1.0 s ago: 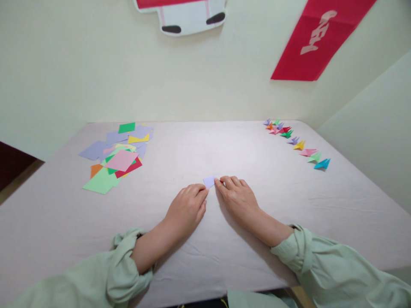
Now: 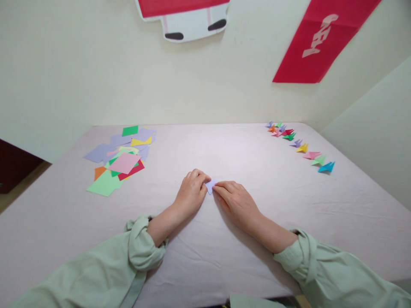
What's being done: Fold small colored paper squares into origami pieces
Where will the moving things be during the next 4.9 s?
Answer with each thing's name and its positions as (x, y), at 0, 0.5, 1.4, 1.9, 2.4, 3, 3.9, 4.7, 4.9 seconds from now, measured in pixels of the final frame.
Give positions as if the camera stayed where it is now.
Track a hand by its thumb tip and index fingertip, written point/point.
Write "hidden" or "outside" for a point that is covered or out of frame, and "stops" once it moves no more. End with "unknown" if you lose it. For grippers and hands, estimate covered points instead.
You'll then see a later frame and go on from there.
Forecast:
left hand: (202, 185)/(211, 182) (203, 184)/(212, 181) (202, 184)/(210, 180) (205, 186)/(215, 185) (211, 193)/(214, 196) (210, 190)/(211, 193) stops
right hand: (219, 197)/(211, 190) (220, 196)/(212, 190) (221, 197)/(213, 190) (221, 197)/(212, 190) (221, 197)/(212, 192) (224, 199)/(215, 199) stops

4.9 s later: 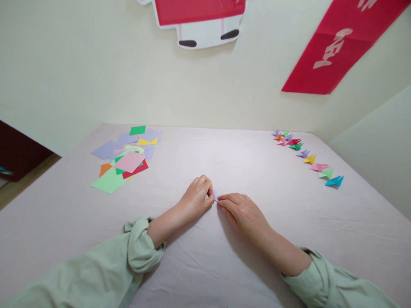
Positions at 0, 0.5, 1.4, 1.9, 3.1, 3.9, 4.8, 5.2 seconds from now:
left hand: (211, 193)/(212, 196) (213, 194)/(214, 197) (214, 195)/(214, 198) (214, 195)/(214, 198) (210, 195)/(212, 197) (212, 206)/(218, 202) (212, 211)/(219, 203) (212, 211)/(220, 204)
right hand: (226, 208)/(217, 206) (226, 206)/(215, 202) (229, 205)/(216, 202) (231, 205)/(218, 203) (231, 207)/(215, 207) (229, 208)/(217, 208) (228, 206)/(217, 205) (232, 202)/(218, 195)

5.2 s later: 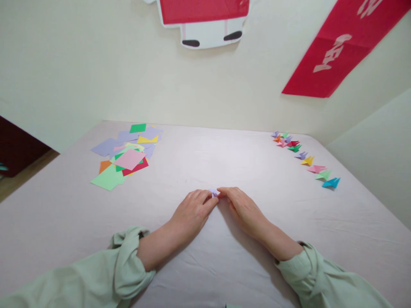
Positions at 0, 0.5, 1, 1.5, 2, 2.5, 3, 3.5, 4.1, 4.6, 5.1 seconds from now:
left hand: (211, 208)/(219, 202) (213, 207)/(217, 203) (213, 209)/(218, 204) (210, 211)/(218, 204) (210, 212)/(218, 203) (207, 212)/(218, 203) (204, 210)/(215, 200) (204, 209)/(214, 199) (197, 205)/(210, 196) (202, 204)/(212, 197) (202, 204)/(212, 197)
right hand: (231, 200)/(217, 193) (223, 200)/(212, 197) (224, 201)/(211, 196) (224, 200)/(211, 197) (224, 202)/(213, 198) (223, 202)/(213, 198) (224, 202)/(214, 198) (224, 204)/(217, 205) (222, 205)/(213, 201) (223, 205)/(214, 202) (227, 204)/(220, 208)

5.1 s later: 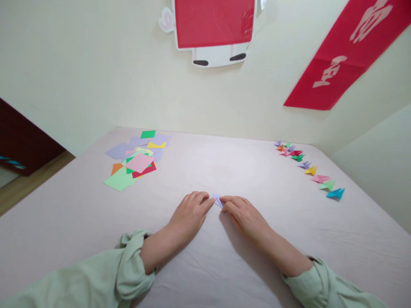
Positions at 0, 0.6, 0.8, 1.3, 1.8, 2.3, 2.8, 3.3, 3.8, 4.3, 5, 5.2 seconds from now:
small folded lavender paper: (217, 201) (216, 199) (216, 200) (217, 198) (217, 201) (215, 200) (218, 203) (215, 201) (220, 180) stops
left hand: (206, 209)/(215, 202) (203, 211)/(216, 201) (203, 211)/(217, 200) (204, 210)/(217, 200) (207, 209)/(218, 200) (206, 207)/(216, 198) (209, 206)/(216, 195) (216, 202)/(215, 197) (222, 179)/(219, 181) (219, 171)/(217, 180) (220, 179)/(219, 181) (220, 178)/(218, 180)
right hand: (230, 210)/(223, 213) (227, 208)/(217, 204) (227, 206)/(217, 201) (228, 212)/(217, 203) (235, 220)/(221, 213) (229, 215)/(219, 209) (228, 207)/(214, 200) (225, 201)/(218, 197) (221, 181)/(225, 190) (221, 181)/(220, 190) (227, 184)/(220, 179) (227, 184)/(222, 179)

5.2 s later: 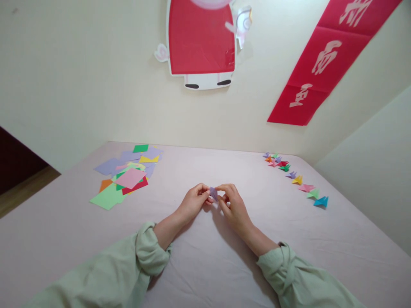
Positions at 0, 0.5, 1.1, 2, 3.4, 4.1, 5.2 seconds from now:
left hand: (212, 191)/(211, 193) (213, 195)/(210, 190) (212, 199)/(216, 198) (215, 201)/(219, 196) (215, 201)/(217, 192) (219, 202)/(216, 192) (214, 197)/(215, 199)
right hand: (220, 197)/(215, 191) (219, 198)/(215, 195) (219, 199)/(216, 193) (219, 198)/(221, 196) (223, 199)/(220, 198) (223, 196)/(222, 197) (218, 198)/(218, 200)

